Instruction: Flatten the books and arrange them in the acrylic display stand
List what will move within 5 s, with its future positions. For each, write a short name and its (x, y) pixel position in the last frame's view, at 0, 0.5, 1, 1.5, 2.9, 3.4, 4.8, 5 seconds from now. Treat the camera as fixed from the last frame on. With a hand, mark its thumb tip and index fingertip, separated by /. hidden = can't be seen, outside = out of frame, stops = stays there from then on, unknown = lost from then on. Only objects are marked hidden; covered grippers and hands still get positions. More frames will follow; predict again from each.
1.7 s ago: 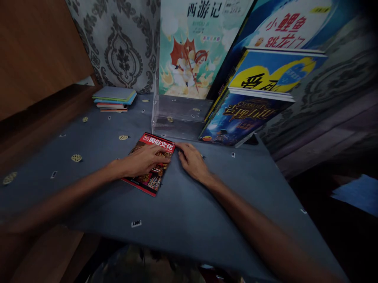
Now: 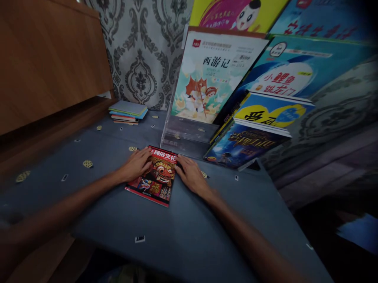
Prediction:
left hand: (151, 163)/(154, 154) (151, 162)/(152, 154) (141, 158)/(150, 153) (141, 158)/(149, 154) (144, 164)/(149, 154) (145, 164)/(148, 154) (151, 157)/(153, 152) (151, 157)/(153, 152)
right hand: (175, 166)/(173, 159) (150, 193)/(148, 175) (158, 204)/(156, 179) (162, 203)/(160, 182) (161, 202)/(161, 178) (166, 186)/(165, 172) (172, 164)/(170, 155) (171, 165)/(169, 156)

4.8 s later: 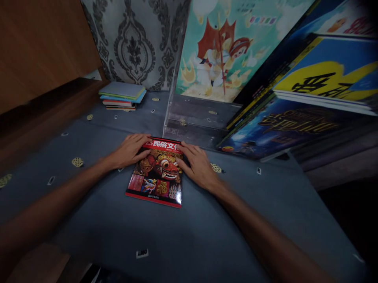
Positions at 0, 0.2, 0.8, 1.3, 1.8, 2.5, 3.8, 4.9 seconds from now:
red book with mask cover: (157, 170) (157, 170) (157, 170) (156, 169) (157, 169) (157, 170) (139, 174) (136, 165)
left hand: (150, 151)/(153, 143) (150, 151)/(153, 143) (150, 152)/(153, 143) (149, 152)/(153, 142) (150, 152)/(153, 142) (148, 151)/(152, 143) (142, 146)/(149, 142) (157, 153)/(162, 149)
right hand: (176, 159)/(174, 147) (176, 160)/(173, 148) (169, 178)/(173, 149) (168, 180)/(171, 149) (168, 180)/(171, 148) (168, 180)/(171, 150) (170, 175)/(167, 160) (165, 176)/(160, 166)

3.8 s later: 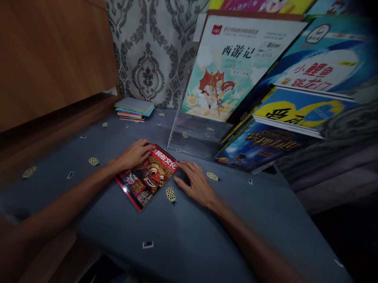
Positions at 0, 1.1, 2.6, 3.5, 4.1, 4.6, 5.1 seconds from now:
red book with mask cover: (146, 175) (145, 167) (144, 179) (163, 184) (162, 188) (161, 186) (163, 189)
left hand: (151, 151)/(156, 149) (163, 158)/(167, 156) (145, 169)/(141, 160) (140, 196)/(152, 200) (141, 200)/(153, 201) (138, 200)/(160, 198) (147, 212)/(158, 202)
right hand: (174, 177)/(172, 164) (171, 177)/(167, 169) (167, 182)/(170, 160) (197, 185)/(182, 181) (152, 176)/(140, 168) (177, 187)/(170, 174) (176, 227)/(165, 212)

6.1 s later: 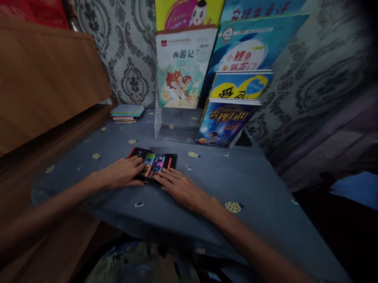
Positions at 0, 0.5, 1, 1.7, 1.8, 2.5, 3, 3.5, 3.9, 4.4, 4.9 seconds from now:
red book with mask cover: (151, 164) (151, 158) (154, 156) (158, 142) (159, 141) (166, 143) (168, 143) (163, 143) (162, 142) (170, 103) (176, 76)
left hand: (143, 183)/(143, 171) (145, 171)/(142, 168) (139, 162)/(139, 166) (140, 132)/(153, 144) (141, 129)/(155, 143) (145, 133)/(157, 143) (145, 131)/(158, 141) (141, 132)/(151, 133) (138, 135)/(139, 146) (142, 101)/(146, 111) (150, 78)/(156, 86)
right hand: (161, 187)/(151, 178) (162, 162)/(156, 157) (164, 161)/(165, 156) (169, 153)/(168, 151) (170, 152)/(168, 150) (177, 153)/(175, 155) (177, 156)/(175, 155) (175, 158)/(170, 156) (177, 157)/(172, 157) (186, 117)/(182, 118) (192, 87)/(190, 75)

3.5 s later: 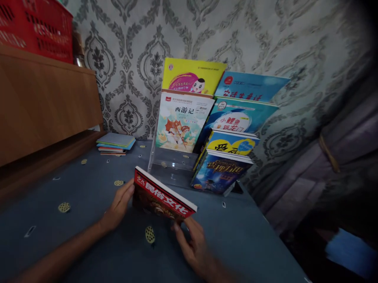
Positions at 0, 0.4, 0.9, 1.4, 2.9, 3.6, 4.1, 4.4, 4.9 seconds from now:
red book with mask cover: (161, 200) (160, 200) (173, 158) (179, 131) (173, 143) stops
left hand: (135, 185)/(146, 181) (131, 190)/(129, 204) (143, 154)/(145, 161) (154, 131)/(157, 134) (155, 136)/(155, 135) (155, 134)/(156, 136) (155, 129)/(156, 134) stops
right hand: (175, 225)/(168, 219) (177, 222)/(171, 222) (188, 174)/(184, 174) (194, 142)/(192, 131) (182, 151)/(189, 137) (182, 151)/(188, 137) (183, 150)/(189, 137) (183, 151)/(189, 138) (184, 150)/(188, 140)

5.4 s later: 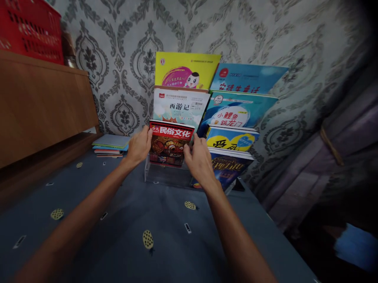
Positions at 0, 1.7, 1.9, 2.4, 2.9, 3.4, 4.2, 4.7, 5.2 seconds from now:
thin gray notebook: (112, 141) (109, 143) (107, 144) (103, 174) (114, 218) (121, 219) (119, 219) (125, 223) (138, 215)
left hand: (150, 130)/(150, 135) (114, 150)/(115, 151) (110, 155)/(114, 155) (101, 189)/(107, 190) (118, 236)/(127, 224) (117, 193)/(124, 186) (119, 249)/(128, 232) (113, 231)/(111, 243) (130, 195)/(133, 204)
right hand: (187, 144)/(189, 131) (186, 140)/(179, 134) (178, 146)/(168, 142) (143, 179)/(137, 177) (131, 222)/(123, 211) (113, 259)/(115, 225) (134, 247)/(127, 247) (150, 227)/(149, 219) (158, 211)/(159, 219)

